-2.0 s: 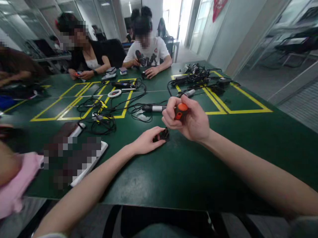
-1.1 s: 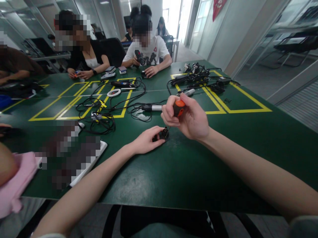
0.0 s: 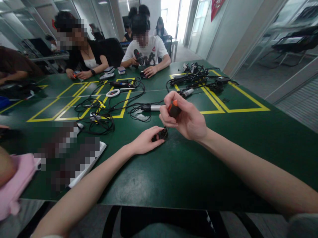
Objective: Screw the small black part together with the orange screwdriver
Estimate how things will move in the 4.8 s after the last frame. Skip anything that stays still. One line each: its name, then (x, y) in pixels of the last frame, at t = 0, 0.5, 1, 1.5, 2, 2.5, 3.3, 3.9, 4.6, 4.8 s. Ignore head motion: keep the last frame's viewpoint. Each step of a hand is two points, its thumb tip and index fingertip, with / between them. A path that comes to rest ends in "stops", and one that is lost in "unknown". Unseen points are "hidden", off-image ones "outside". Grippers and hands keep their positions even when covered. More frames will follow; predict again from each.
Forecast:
orange and black screwdriver: (173, 111) (173, 113) (184, 104) (166, 131) (165, 132) (171, 126) (166, 139) (177, 129) (179, 114) (174, 117)
small black part: (160, 135) (160, 134) (160, 132) (152, 139) (153, 133) (153, 127) (151, 128) (154, 133) (157, 136) (158, 137)
left hand: (164, 141)/(166, 134) (165, 142)/(165, 134) (159, 135)/(157, 139) (155, 132)/(154, 140) (157, 137)/(150, 142) (151, 125)/(146, 133) (157, 132)/(153, 130) (161, 141)/(154, 136) (165, 145)/(158, 138) (166, 146)/(157, 139)
right hand: (177, 94)/(170, 108) (175, 94)/(170, 114) (165, 105)/(173, 110) (156, 137)/(159, 135) (161, 140)/(159, 138) (166, 132)/(163, 130) (162, 145)/(159, 145) (169, 138)/(171, 138) (180, 106)/(166, 100) (169, 113)/(161, 107)

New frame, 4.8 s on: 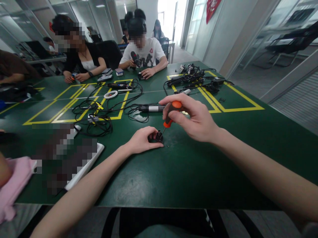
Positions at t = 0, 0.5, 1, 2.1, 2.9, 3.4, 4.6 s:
right hand: (165, 113)/(157, 107) (165, 111)/(161, 104) (166, 110)/(162, 105) (166, 113)/(161, 100) (170, 114)/(156, 107) (167, 116)/(154, 105) (161, 122)/(156, 113)

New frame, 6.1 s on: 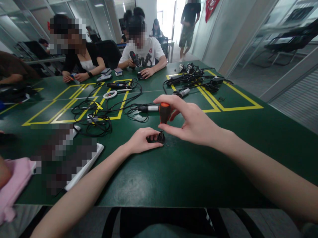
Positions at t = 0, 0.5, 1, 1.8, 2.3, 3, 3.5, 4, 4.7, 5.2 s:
left hand: (162, 146)/(160, 139) (162, 146)/(160, 139) (163, 145)/(160, 138) (156, 137)/(161, 138) (156, 135)/(161, 137) (157, 135)/(162, 137) (156, 134)/(162, 137) (154, 136)/(162, 137) stops
right hand: (161, 125)/(151, 105) (164, 120)/(153, 103) (163, 119)/(150, 102) (166, 115)/(160, 110) (162, 118)/(158, 113) (162, 118)/(156, 113) (163, 118)/(150, 107) (162, 118)/(152, 108) (163, 117)/(152, 106) (160, 120)/(152, 110)

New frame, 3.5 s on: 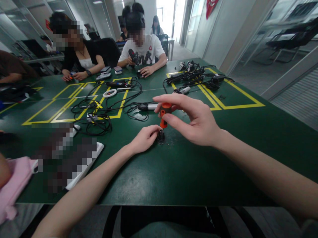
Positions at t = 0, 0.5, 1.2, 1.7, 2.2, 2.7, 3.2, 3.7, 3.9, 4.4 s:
left hand: (156, 132)/(162, 135) (154, 135)/(162, 136) (153, 135)/(161, 137) (153, 134)/(159, 137) (152, 137)/(160, 137) stops
right hand: (163, 116)/(150, 105) (162, 116)/(152, 107) (164, 116)/(152, 104) (160, 119)/(152, 108) (162, 118)/(150, 106) (162, 117)/(150, 108) (165, 118)/(149, 106) (164, 116)/(149, 103) (158, 121)/(151, 110) (159, 121)/(151, 108)

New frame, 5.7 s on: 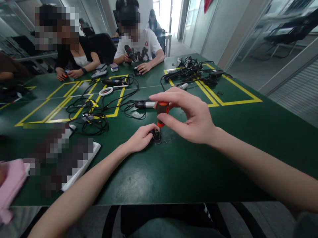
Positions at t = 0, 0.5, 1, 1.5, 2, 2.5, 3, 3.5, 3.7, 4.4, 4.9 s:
orange and black screwdriver: (161, 116) (162, 113) (160, 112) (161, 112) (164, 113) (165, 113) (165, 113) (166, 113) (163, 112) (163, 112) (165, 110)
left hand: (150, 135)/(158, 136) (150, 136)/(157, 136) (150, 136)/(157, 136) (150, 136)/(157, 136) (149, 138)/(158, 136) (159, 144)/(161, 136) (160, 142)/(162, 133) stops
right hand: (158, 116)/(146, 103) (160, 115)/(147, 95) (157, 119)/(145, 91) (159, 118)/(146, 93) (162, 115)/(148, 95) (163, 113)/(151, 98) (162, 115)/(152, 101) (161, 112)/(155, 101) (157, 119)/(151, 99) (157, 123)/(147, 100) (161, 115)/(149, 94)

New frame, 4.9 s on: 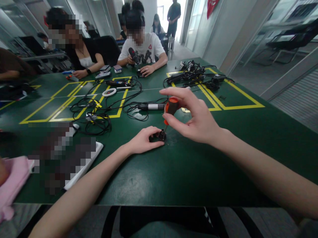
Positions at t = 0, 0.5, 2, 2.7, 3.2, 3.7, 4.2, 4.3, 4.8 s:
right hand: (165, 117)/(155, 96) (165, 115)/(156, 100) (164, 116)/(159, 112) (167, 113)/(161, 114) (177, 108)/(167, 111) (173, 109)/(156, 108) (170, 111)/(152, 106) (173, 110)/(153, 110) (173, 111)/(153, 109)

